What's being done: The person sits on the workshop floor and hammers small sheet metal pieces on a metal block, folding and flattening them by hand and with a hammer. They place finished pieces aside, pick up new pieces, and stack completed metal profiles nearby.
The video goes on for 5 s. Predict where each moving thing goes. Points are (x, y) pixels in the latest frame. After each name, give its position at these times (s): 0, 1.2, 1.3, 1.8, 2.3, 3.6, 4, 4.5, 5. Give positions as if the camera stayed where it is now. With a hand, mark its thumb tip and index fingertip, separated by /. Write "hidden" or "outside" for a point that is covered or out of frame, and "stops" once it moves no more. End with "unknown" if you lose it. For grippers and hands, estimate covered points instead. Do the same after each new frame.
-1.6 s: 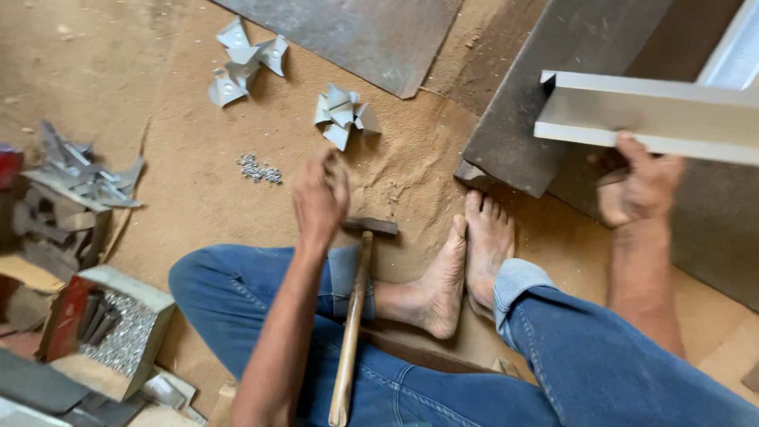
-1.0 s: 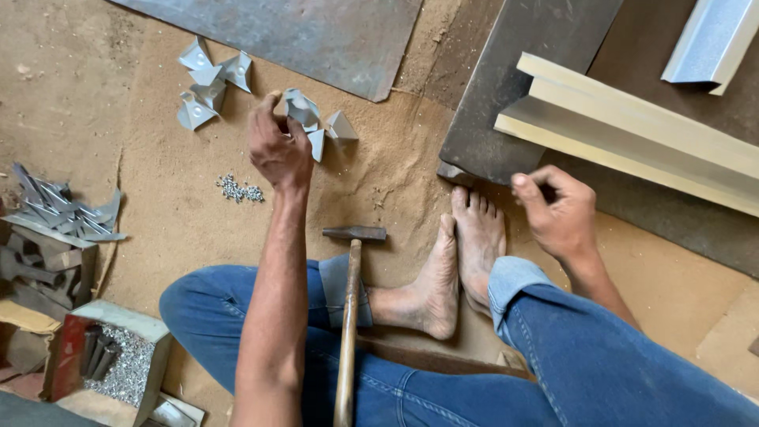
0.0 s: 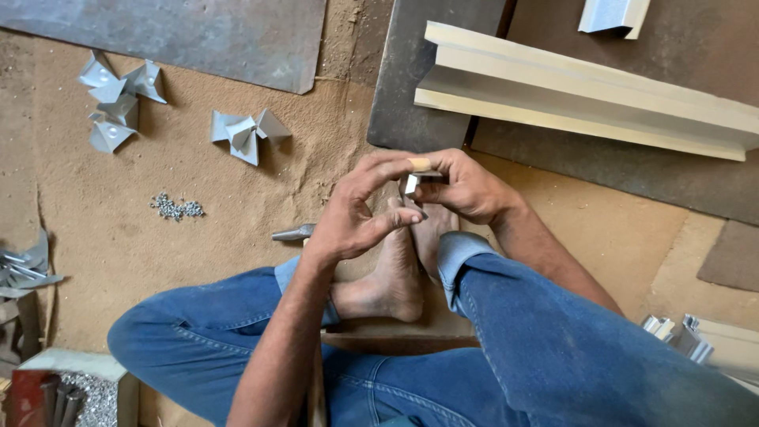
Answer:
wooden-handled hammer: (315, 344) (315, 344) (315, 344) (315, 344) (287, 278) (292, 247) (312, 283) stops
long cream folded sheet metal profile: (587, 95) (557, 110) (557, 105) (554, 108) (546, 122) (532, 113) (467, 17) (458, 53) (517, 96)
small sheet metal corner bracket: (421, 183) (336, 90) (338, 94) (334, 90) (337, 84) (353, 81) (393, 111) hidden hidden
left hand: (418, 218)/(411, 158) (343, 117)/(334, 69) (342, 117)/(340, 72) (329, 132)/(320, 104) (309, 258)/(283, 219) (310, 234)/(307, 232) (200, 208)/(189, 200) (255, 193)/(245, 183) (448, 161)/(449, 150)
right hand: (420, 191)/(397, 176) (375, 136)/(392, 74) (373, 135)/(393, 72) (324, 127)/(329, 73) (319, 113)/(330, 58) (329, 98)/(353, 54) (391, 130)/(365, 82) (391, 124)/(427, 73) (472, 151)/(512, 108)

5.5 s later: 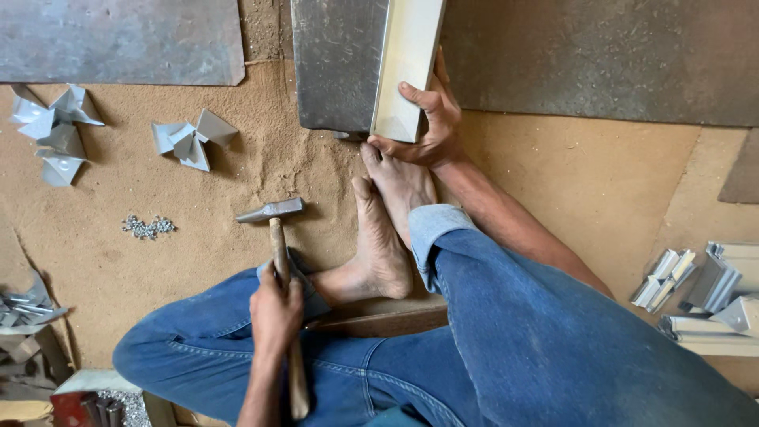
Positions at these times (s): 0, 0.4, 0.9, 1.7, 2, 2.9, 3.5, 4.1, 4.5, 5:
wooden-handled hammer: (285, 285) (347, 245) (352, 204) (207, 340) (362, 203) (200, 240) stops
long cream folded sheet metal profile: (409, 59) (410, 56) (409, 61) (400, 45) (400, 48) (352, 18) (352, 18) (356, 22) (282, 30) (303, 34)
small sheet metal corner bracket: hidden hidden hidden hidden hidden hidden hidden hidden (297, 123) (326, 124)
left hand: (300, 276)/(277, 256) (339, 266)/(323, 247) (343, 245)/(325, 241) (339, 277)/(324, 266) (347, 221)/(330, 221) (164, 218)/(143, 210) (304, 161)/(295, 159) (389, 119)/(333, 78) (315, 136)/(263, 89) (332, 131)/(315, 99)
right hand: (369, 141)/(400, 87) (371, 136)/(398, 94) (379, 146)/(394, 95) (381, 143)/(379, 82) (386, 146)/(383, 84) (407, 103)/(425, 35) (416, 56)/(434, 13) outside outside/(344, 5) outside

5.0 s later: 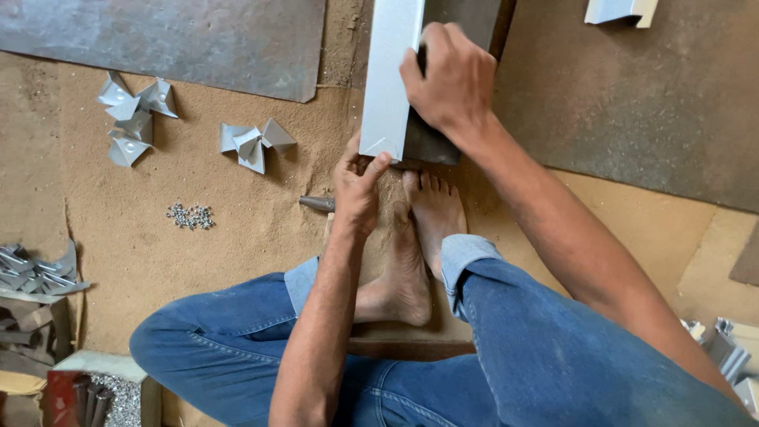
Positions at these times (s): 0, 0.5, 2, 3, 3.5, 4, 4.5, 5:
wooden-handled hammer: (328, 231) (328, 231) (285, 364) (285, 264) (339, 204) (298, 168) (292, 300) (295, 268)
long cream folded sheet metal profile: (391, 71) (385, 80) (386, 90) (385, 88) (414, 87) (412, 81) (445, 47) (491, 65)
left hand: (385, 156)/(372, 127) (368, 198)/(341, 164) (359, 270)/(345, 263) (315, 276)/(309, 279) (383, 181)/(355, 182) (353, 171)/(335, 161) (319, 258)/(303, 249) (122, 156)/(94, 148)
right hand: (405, 46)/(424, 48) (382, 170)/(379, 104) (390, 164)/(377, 101) (342, 74)/(377, 77) (391, 19)/(408, 39) (413, 42)/(432, 17) (408, 110)/(425, 85) (403, 190)/(402, 176)

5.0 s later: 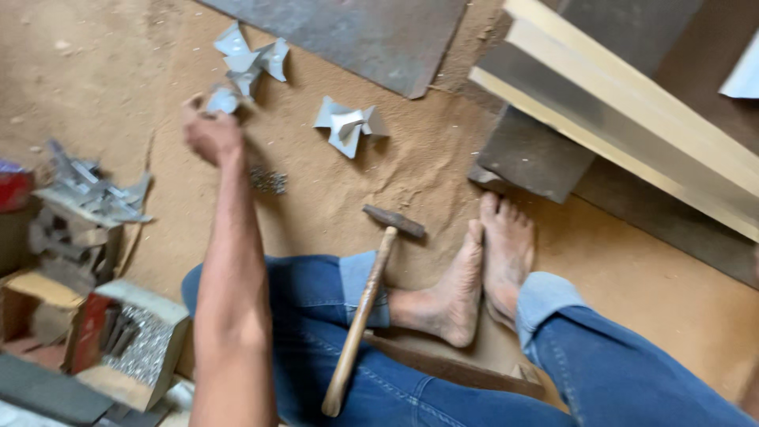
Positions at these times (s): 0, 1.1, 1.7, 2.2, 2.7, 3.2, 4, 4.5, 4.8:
long cream folded sheet metal profile: (629, 119) (655, 139) (655, 139) (690, 168) (656, 202) (690, 196) (666, 183) (667, 177) (661, 161)
small sheet metal corner bracket: (222, 102) (558, 246) (529, 236) (434, 195) (391, 195) (452, 207) (459, 110) (465, 117) (461, 96)
left hand: (214, 107)/(190, 93) (539, 278)/(549, 217) (507, 255)/(528, 214) (445, 213)/(430, 169) (398, 209)/(406, 204) (462, 227)/(451, 186) (456, 129)/(466, 88) (441, 159)/(436, 142) (391, 268)/(384, 257)
right hand: (487, 217)/(489, 202) (547, 247)/(512, 232) (519, 246)/(488, 218) (594, 87)/(598, 81) (575, 112)/(580, 154) (624, 84)/(617, 119) (479, 145)/(514, 110) (441, 140)/(461, 93) (440, 116)/(459, 75)

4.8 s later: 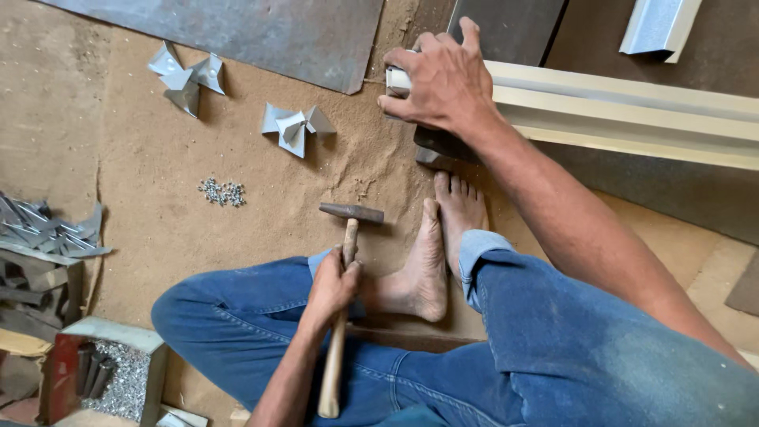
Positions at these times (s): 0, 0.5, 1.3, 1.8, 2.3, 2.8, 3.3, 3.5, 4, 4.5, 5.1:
wooden-handled hammer: (344, 285) (327, 147) (341, 274) (341, 274) (341, 274) (341, 274) (341, 274) (341, 274) (331, 279) (432, 220) (426, 254)
long cream folded sheet metal profile: (581, 113) (580, 110) (597, 59) (490, 58) (495, 52) (540, 103) (534, 126) (529, 130) (502, 116) (500, 115) (504, 109)
small sheet metal corner bracket: (395, 81) (396, 76) (410, 96) hidden hidden hidden hidden hidden hidden hidden hidden
left hand: (363, 260)/(355, 250) (342, 122)/(345, 124) (325, 242)/(313, 233) (229, 185)/(220, 173) (234, 183)/(229, 172) (228, 191)/(222, 172) (471, 180)/(477, 163) (474, 166)/(477, 145) (335, 278)/(318, 262) (407, 258)/(389, 247) (417, 269)/(410, 256)
right hand: (381, 104)/(393, 63) (379, 105)/(392, 64) (407, 128)/(411, 97) (440, 120)/(463, 67) (435, 100)/(474, 64) (492, 152)/(533, 121) (488, 190)/(526, 152) (487, 191)/(522, 156) (451, 174)/(491, 143) stops

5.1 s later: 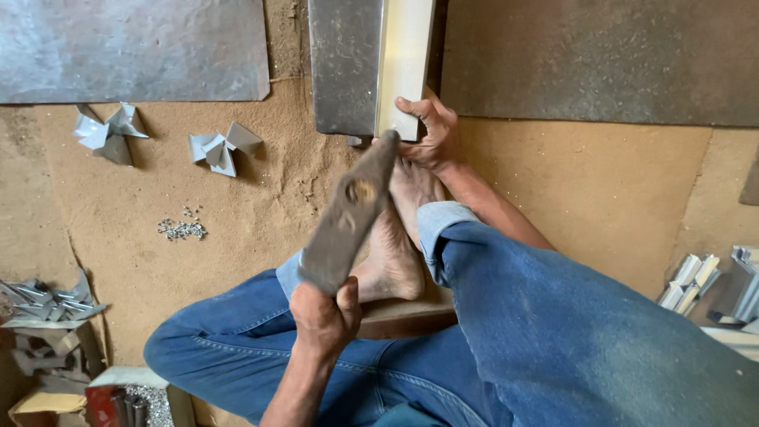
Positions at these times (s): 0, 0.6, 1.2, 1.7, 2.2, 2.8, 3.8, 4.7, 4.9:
wooden-handled hammer: (342, 243) (360, 195) (316, 335) (361, 193) (315, 273) stops
long cream folded sheet metal profile: (406, 62) (404, 61) (402, 67) (403, 56) (365, 60) (365, 49) (366, 54) (326, 42) (323, 44)
left hand: (351, 258)/(342, 246) (361, 239)/(342, 235) (364, 247)/(341, 250) (353, 239)/(347, 245) (250, 239)/(238, 230) (213, 207)/(201, 198) (378, 128)/(320, 93) (336, 131)/(323, 104) (343, 133)/(330, 107)
right hand: (378, 144)/(401, 103) (376, 140)/(401, 104) (380, 146)/(387, 86) (375, 141)/(383, 86) (360, 123)/(350, 76) (371, 132)/(373, 73) (404, 57)/(418, 13) (335, 14)/(358, 34) (328, 119)/(312, 48)

